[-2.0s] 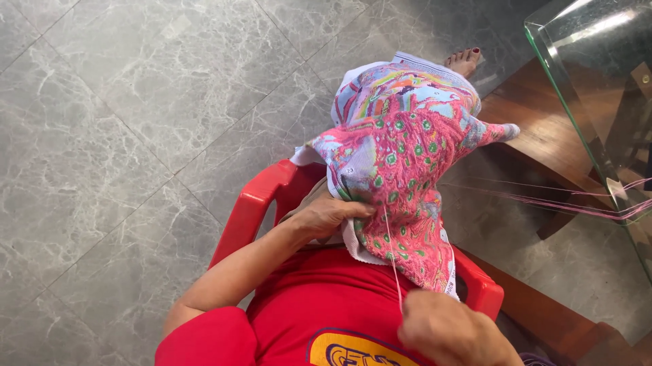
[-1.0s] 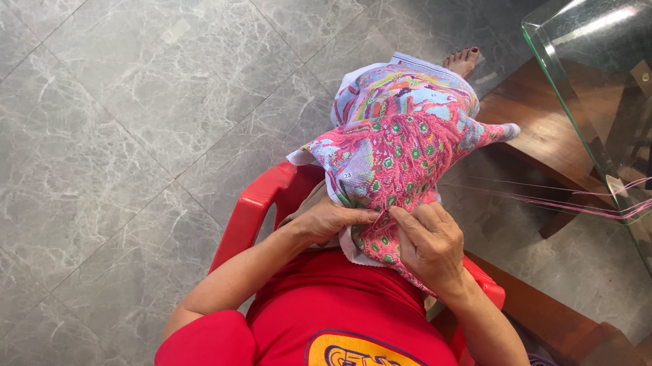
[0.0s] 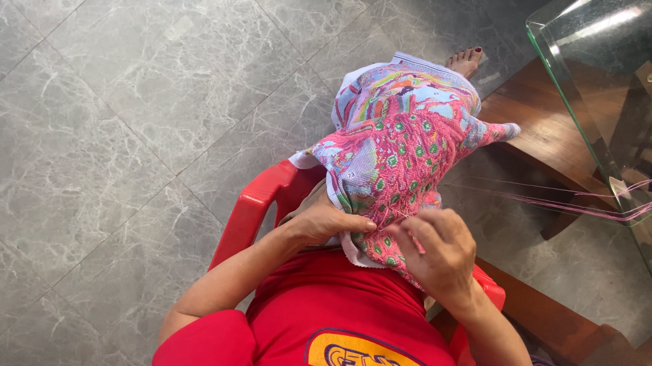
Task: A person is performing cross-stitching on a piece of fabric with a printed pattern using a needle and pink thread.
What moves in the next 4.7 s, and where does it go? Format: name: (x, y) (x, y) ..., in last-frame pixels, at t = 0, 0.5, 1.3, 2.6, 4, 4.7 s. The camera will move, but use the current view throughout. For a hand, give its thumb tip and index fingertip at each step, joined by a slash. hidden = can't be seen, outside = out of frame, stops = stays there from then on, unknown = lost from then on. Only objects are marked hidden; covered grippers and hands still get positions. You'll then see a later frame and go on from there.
needle with pink thread: (392, 220) (422, 207) (392, 203) (384, 213) (392, 214) (393, 207)
left hand: (376, 225)/(378, 184) (373, 225)/(373, 202) (384, 212)/(386, 192) (387, 229)/(391, 206) (382, 221)/(384, 201) (388, 217)/(389, 197)
right hand: (389, 225)/(402, 220) (425, 211)/(429, 207) (414, 203)/(396, 198) (392, 219)/(385, 212) (408, 221)/(397, 216) (409, 216)/(396, 210)

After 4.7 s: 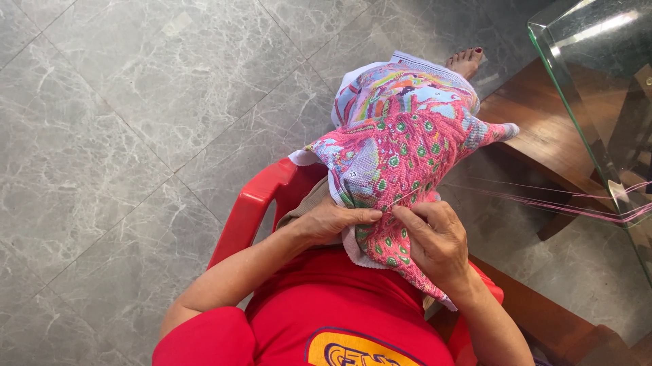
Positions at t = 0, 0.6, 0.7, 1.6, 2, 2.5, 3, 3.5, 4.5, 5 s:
needle with pink thread: (392, 206) (391, 205) (391, 204) (396, 210) (385, 218) (369, 269) (442, 244) (393, 216) stops
left hand: (388, 217)/(389, 197) (390, 216)/(390, 194) (388, 216)/(388, 195) (382, 226)/(386, 203) (386, 233)/(391, 207) (376, 227)/(390, 209) (374, 226)/(388, 204) (384, 224)/(385, 202) (384, 223)/(387, 196) (381, 231)/(383, 207)
right hand: (409, 215)/(396, 210) (409, 219)/(392, 211) (408, 218)/(392, 211) (401, 210)/(404, 205) (392, 225)/(384, 219) (366, 316)/(360, 322) (470, 267)/(465, 266) (410, 220)/(404, 216) (401, 219)/(393, 213) (389, 219)/(394, 214)

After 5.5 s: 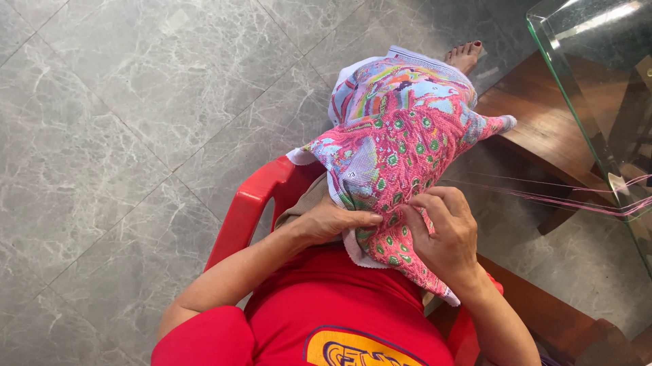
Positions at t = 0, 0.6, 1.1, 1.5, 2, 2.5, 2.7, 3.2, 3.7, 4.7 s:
needle with pink thread: (397, 206) (389, 207) (387, 205) (389, 206) (382, 210) (381, 224) (383, 278) (439, 186) (394, 202) (391, 211)
right hand: (402, 206)/(410, 200) (400, 208)/(393, 203) (398, 207)/(390, 199) (406, 201)/(392, 200) (402, 214)/(387, 207) (378, 256)/(373, 253) (393, 333)/(397, 348) (480, 190)/(479, 189) (400, 203)/(402, 195) (404, 220)/(394, 213)

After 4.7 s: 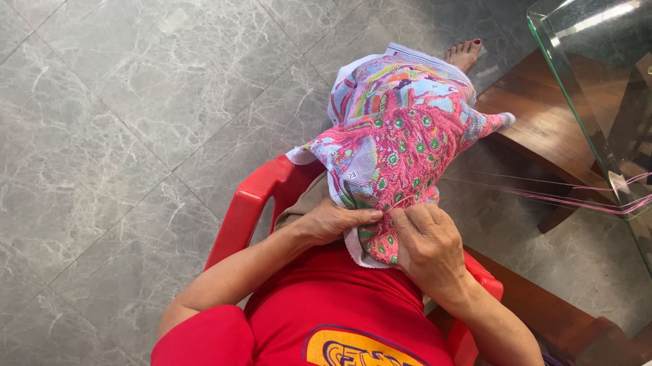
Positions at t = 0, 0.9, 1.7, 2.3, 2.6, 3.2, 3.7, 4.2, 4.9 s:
needle with pink thread: (390, 210) (392, 207) (390, 208) (392, 211) (390, 210) (390, 212) (394, 210) (368, 231) (364, 228)
left hand: (386, 217)/(388, 195) (380, 213)/(380, 188) (384, 212)/(391, 194) (386, 216)/(391, 198) (387, 216)/(393, 198) (387, 218)/(392, 198) (392, 234)/(397, 208) (373, 227)/(377, 206) (365, 224)/(373, 186)
right hand: (403, 219)/(393, 213) (401, 213)/(394, 207) (394, 211)/(387, 210) (399, 212)/(390, 211) (397, 211)/(389, 212) (395, 211)/(395, 205) (398, 222)/(397, 212) (367, 263)/(364, 256) (346, 259)/(348, 261)

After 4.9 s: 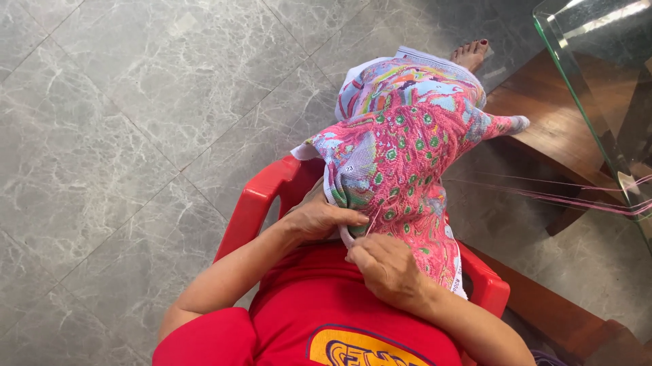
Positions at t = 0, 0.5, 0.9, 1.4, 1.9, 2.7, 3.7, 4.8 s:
needle with pink thread: (369, 226) (352, 253) (366, 263) (418, 209) (387, 211) (383, 213) (383, 207) (374, 219)
left hand: (369, 222)/(378, 185) (369, 219)/(375, 184) (385, 210)/(383, 184) (378, 215)/(373, 175) (379, 220)/(382, 190) (375, 219)/(376, 186) (377, 211)/(382, 190) (379, 229)/(385, 205)
right hand: (351, 257)/(352, 259) (352, 293)/(345, 293) (363, 330)/(354, 329) (432, 217)/(425, 215) (398, 215)/(390, 210) (396, 219)/(386, 212) (388, 206)/(380, 206) (382, 228)/(374, 219)

